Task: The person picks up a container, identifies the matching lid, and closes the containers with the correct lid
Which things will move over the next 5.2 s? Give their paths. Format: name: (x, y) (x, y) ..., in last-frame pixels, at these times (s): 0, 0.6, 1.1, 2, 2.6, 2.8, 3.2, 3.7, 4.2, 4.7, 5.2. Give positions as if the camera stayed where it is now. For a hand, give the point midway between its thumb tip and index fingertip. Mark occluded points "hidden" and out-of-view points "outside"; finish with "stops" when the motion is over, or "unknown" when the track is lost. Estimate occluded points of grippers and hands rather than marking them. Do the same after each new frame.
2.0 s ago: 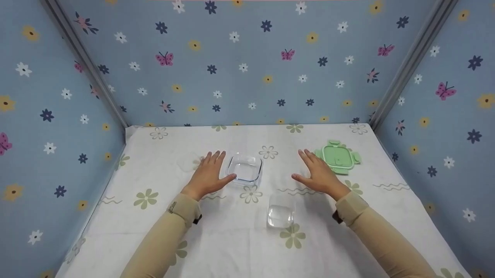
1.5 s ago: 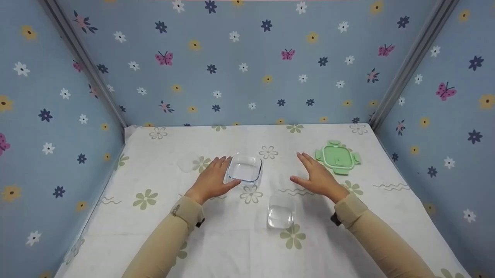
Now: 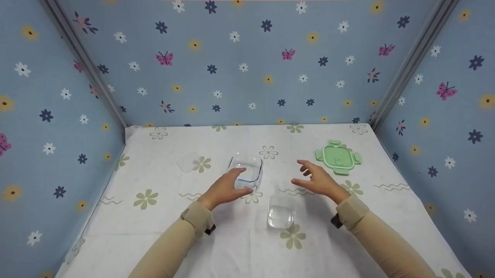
left hand: (244, 175) (247, 177) (250, 180) (257, 191) (260, 197) (262, 199) (264, 200) (267, 203) (268, 204) (266, 205) (261, 201)
right hand: (288, 167) (289, 171) (289, 176) (286, 186) (285, 194) (285, 197) (286, 200) (286, 203) (286, 203) (284, 202) (279, 199)

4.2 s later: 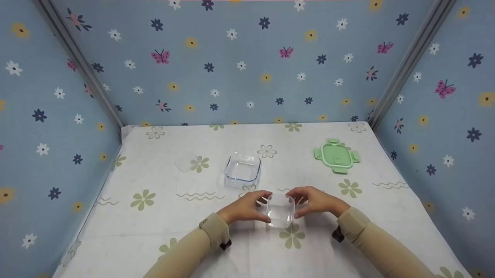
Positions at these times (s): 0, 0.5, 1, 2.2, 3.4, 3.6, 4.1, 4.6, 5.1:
small clear plastic container: (280, 211) (279, 211) (274, 208) (264, 202) stops
left hand: (267, 204) (265, 204) (259, 201) (251, 196) (250, 197) (250, 197) (247, 193) (243, 187) (238, 183)
right hand: (284, 202) (283, 202) (278, 198) (271, 192) (262, 196) stops

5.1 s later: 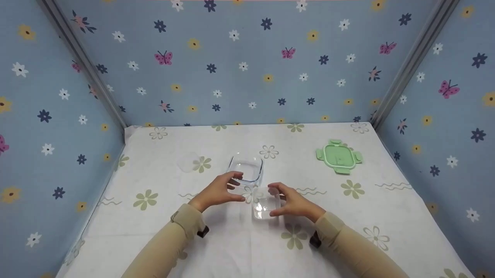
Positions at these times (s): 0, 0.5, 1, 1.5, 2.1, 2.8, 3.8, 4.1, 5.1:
left hand: (240, 183) (236, 180) (230, 173) (223, 171) (211, 168) (200, 166) (191, 157) (191, 155) (183, 161)

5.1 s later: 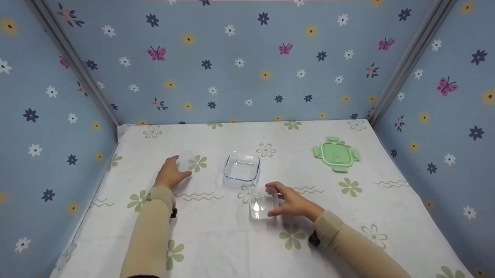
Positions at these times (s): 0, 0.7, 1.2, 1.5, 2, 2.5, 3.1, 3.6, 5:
translucent square plastic lid: (184, 161) (185, 161) (185, 160) (186, 162) (191, 165) (193, 167) (193, 170) (193, 172) (193, 175)
left hand: (179, 160) (176, 160) (178, 160) (180, 160) (184, 164) (186, 168) stops

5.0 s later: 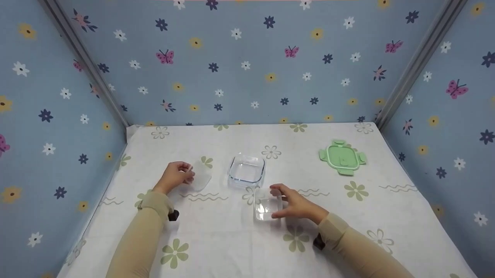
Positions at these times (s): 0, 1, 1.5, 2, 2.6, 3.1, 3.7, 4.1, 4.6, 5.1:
translucent square plastic lid: (198, 175) (200, 164) (205, 162) (214, 159) (222, 160) (228, 161) (238, 164) (246, 166) (254, 170) (260, 173)
left hand: (188, 168) (191, 158) (195, 155) (201, 154) (209, 155) (215, 155) (225, 158) (233, 160) (243, 163) (249, 167)

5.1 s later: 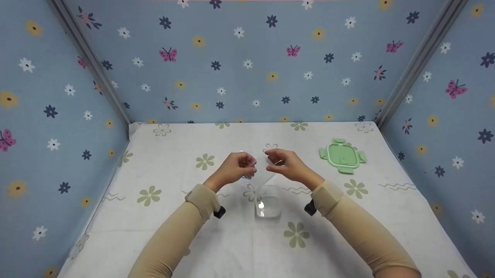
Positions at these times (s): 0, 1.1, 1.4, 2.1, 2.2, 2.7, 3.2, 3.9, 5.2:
translucent square plastic lid: (261, 170) (264, 173) (265, 176) (266, 183) (266, 183) (268, 186) (268, 191) (268, 197) (269, 196)
left hand: (251, 164) (249, 165) (249, 166) (250, 169) (251, 170) (254, 174) (256, 186) (255, 192) (256, 192)
right hand: (259, 157) (268, 165) (268, 164) (267, 177) (267, 178) (268, 182) (269, 187) (268, 192) (270, 192)

